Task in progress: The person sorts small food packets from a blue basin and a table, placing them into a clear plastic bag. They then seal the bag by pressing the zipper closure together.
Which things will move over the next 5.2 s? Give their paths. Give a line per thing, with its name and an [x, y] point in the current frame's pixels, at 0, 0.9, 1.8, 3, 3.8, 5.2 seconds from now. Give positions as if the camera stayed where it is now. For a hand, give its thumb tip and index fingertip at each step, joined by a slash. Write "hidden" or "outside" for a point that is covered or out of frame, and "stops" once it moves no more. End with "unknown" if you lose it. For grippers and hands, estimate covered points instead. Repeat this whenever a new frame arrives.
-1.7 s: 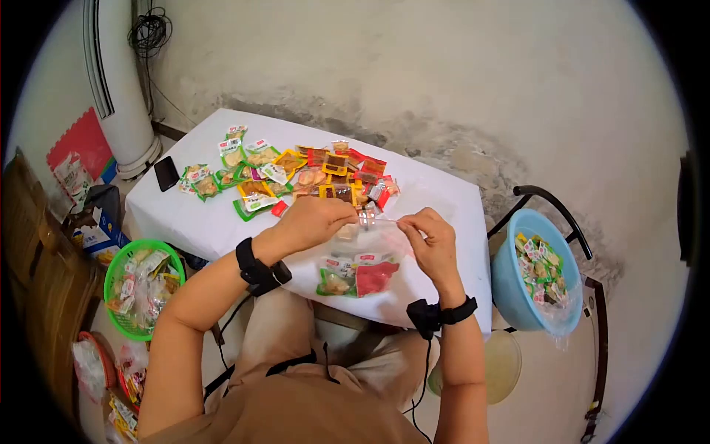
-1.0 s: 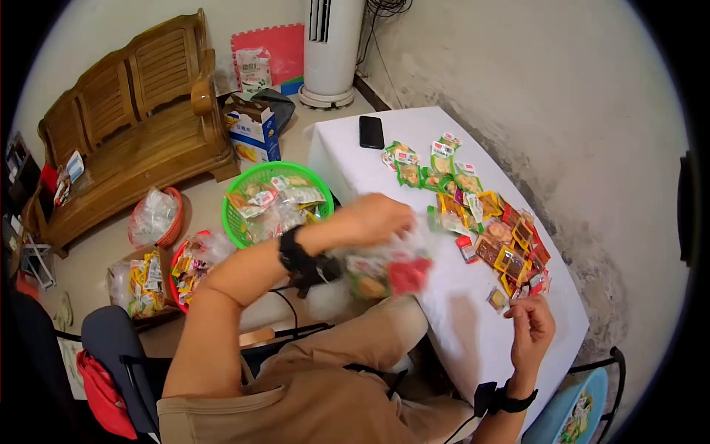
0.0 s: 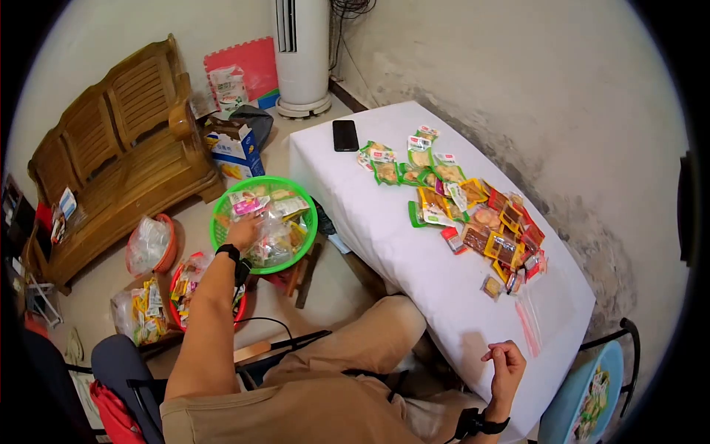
left hand: [260, 227]/[264, 218] [476, 329]/[492, 322] [477, 328]/[489, 320] [476, 327]/[487, 321] [478, 328]/[489, 318] [528, 308]/[529, 307]
right hand: [493, 346]/[489, 347] [572, 431]/[576, 427] [579, 387]/[584, 391] [596, 413]/[595, 416] [589, 434]/[585, 436] [542, 349]/[548, 343]

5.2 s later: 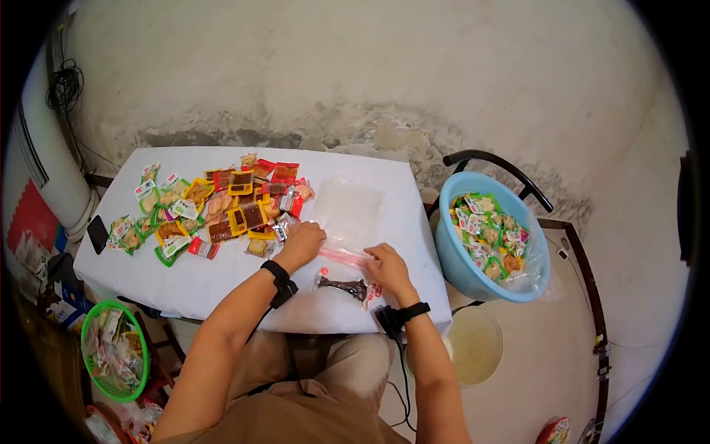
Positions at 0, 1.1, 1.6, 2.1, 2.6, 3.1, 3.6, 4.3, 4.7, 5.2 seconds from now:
clear zip bag with red seal: [348, 222] [345, 223] [324, 252] [315, 257] [332, 279] [333, 284] [337, 288] [361, 293] [369, 299] [371, 300]
dark drumstick snack packet: [348, 289] [348, 289] [348, 289] [353, 293] [382, 332] [357, 329] [350, 299] [375, 289] [380, 290] [383, 294]
left hand: [319, 239]/[322, 236] [325, 247]/[321, 244] [299, 239]/[293, 239] [286, 258]/[281, 257] [315, 286]/[315, 282] [340, 324]/[348, 316] [352, 339]/[362, 333] [358, 343]/[370, 335] [357, 343]/[368, 334] [350, 332]/[360, 326]
right hand: [366, 259]/[368, 248] [359, 250]/[367, 246] [329, 274]/[329, 276] [353, 308]/[364, 284] [399, 337]/[396, 337] [370, 330]/[364, 325] [352, 329]/[355, 303] [371, 307]/[372, 301] [378, 306]/[383, 303] [382, 310]/[375, 305]

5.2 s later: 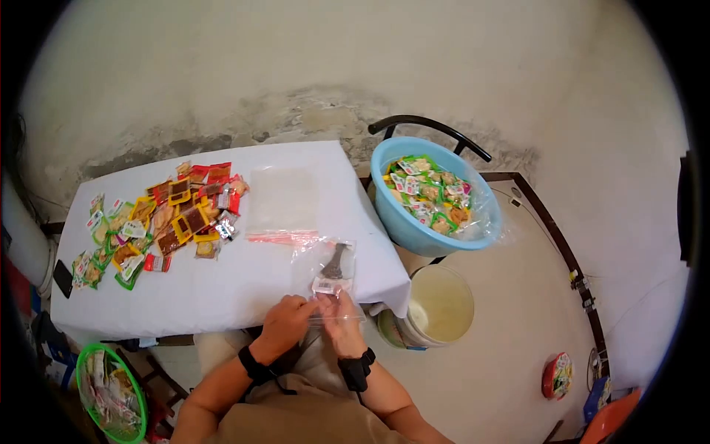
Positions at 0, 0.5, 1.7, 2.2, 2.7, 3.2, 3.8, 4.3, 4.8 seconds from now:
clear zip bag with red seal: [324, 277] [301, 241] [303, 255] [299, 257] [290, 253] [296, 257] [283, 251] [290, 255] [291, 256]
dark drumstick snack packet: [333, 268] [299, 230] [291, 238] stops
green snack packet with pale chunks: hidden hidden [442, 215] [412, 235] [328, 304] [297, 265] [274, 255] stops
left hand: [309, 312]/[317, 303] [287, 284]/[297, 271] [283, 288]/[285, 275] [287, 290]/[286, 275] [290, 286]/[287, 270] [296, 293]/[296, 273] [283, 294]/[282, 272] [287, 292]/[287, 279] [176, 266]/[169, 257]
right hand: [336, 284]/[329, 281] [311, 252]/[315, 246] [435, 205]/[440, 207] [429, 241]/[421, 236] [345, 306]/[339, 302] [309, 289]/[305, 285] [280, 283]/[290, 288] [300, 269]/[313, 243] [304, 293]/[300, 269]

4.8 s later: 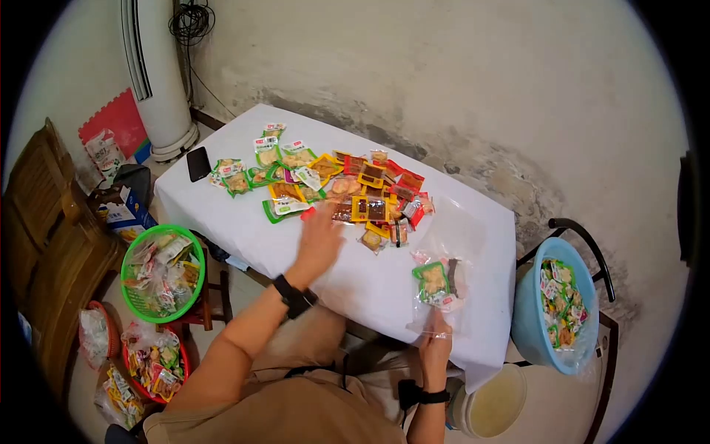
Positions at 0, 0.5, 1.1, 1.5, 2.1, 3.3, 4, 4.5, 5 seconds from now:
yellow and white snack packet: [287, 198] [292, 179] [452, 356] [452, 368] [458, 289] stops
green snack packet with pale chunks: hidden hidden hidden hidden hidden hidden hidden [287, 172] [422, 300]
left hand: [342, 237]/[340, 226] [289, 208]/[296, 191] [435, 339]/[450, 313] [428, 328]/[442, 314] [436, 322]/[451, 312] [290, 202]/[291, 202] [289, 190]/[288, 192] [286, 176]/[286, 175] [395, 294]/[400, 298]
right hand: [430, 327]/[442, 307] [431, 356]/[443, 342] [451, 373]/[447, 362] [457, 384]/[452, 373] [453, 305]/[448, 295] [452, 350]/[445, 341] [461, 350]/[453, 341] [451, 352]/[444, 345] [418, 322]/[426, 305]

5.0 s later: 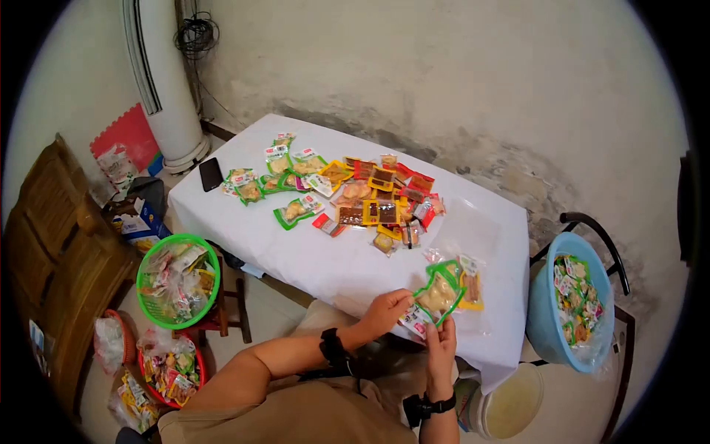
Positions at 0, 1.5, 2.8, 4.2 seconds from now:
clear zip bag with red seal: [457, 291] [451, 290] [457, 283] [447, 275]
green snack packet with pale chunks: [434, 300] [453, 340] [450, 271] [450, 270]
left hand: [406, 295]/[411, 298] [443, 330]/[448, 322] [451, 325]/[456, 320] [281, 169]/[271, 165]
right hand: [430, 322]/[437, 305] [459, 344]/[456, 338] [462, 293]/[459, 281] [429, 339]/[424, 331]

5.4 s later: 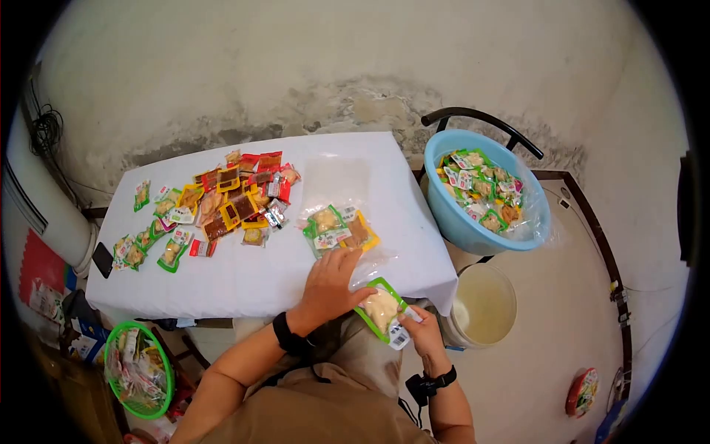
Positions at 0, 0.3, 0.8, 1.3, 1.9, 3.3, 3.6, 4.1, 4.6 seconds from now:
clear zip bag with red seal: [346, 239] [348, 240] [344, 239] [338, 238] [332, 221] [307, 272] [306, 268] [294, 257] [298, 257]
dark drumstick snack packet: hidden hidden hidden hidden hidden [315, 287] [311, 287] [300, 266] [302, 264]
yellow and white snack packet: [358, 231] [358, 231] hidden hidden hidden [339, 265] [338, 262] [328, 248] [328, 248]
light green snack packet with pale slices: [384, 311] [377, 294] [358, 244] [348, 226] hidden hidden hidden hidden hidden
left hand: [364, 271]/[361, 251] [354, 266]/[358, 257] [355, 272]/[361, 262] [344, 273]/[351, 262] [290, 213]/[294, 208] [269, 248]/[264, 245] [258, 242]/[255, 239] [246, 228]/[247, 218] [277, 219]/[276, 202]
right hand: [398, 313]/[395, 307] [391, 292]/[389, 286] [368, 268]/[365, 254] [366, 244]/[361, 244] [371, 208]/[368, 204] [344, 240]/[348, 229] [352, 227]/[362, 219] [342, 215]/[348, 208] [336, 214]/[340, 210]

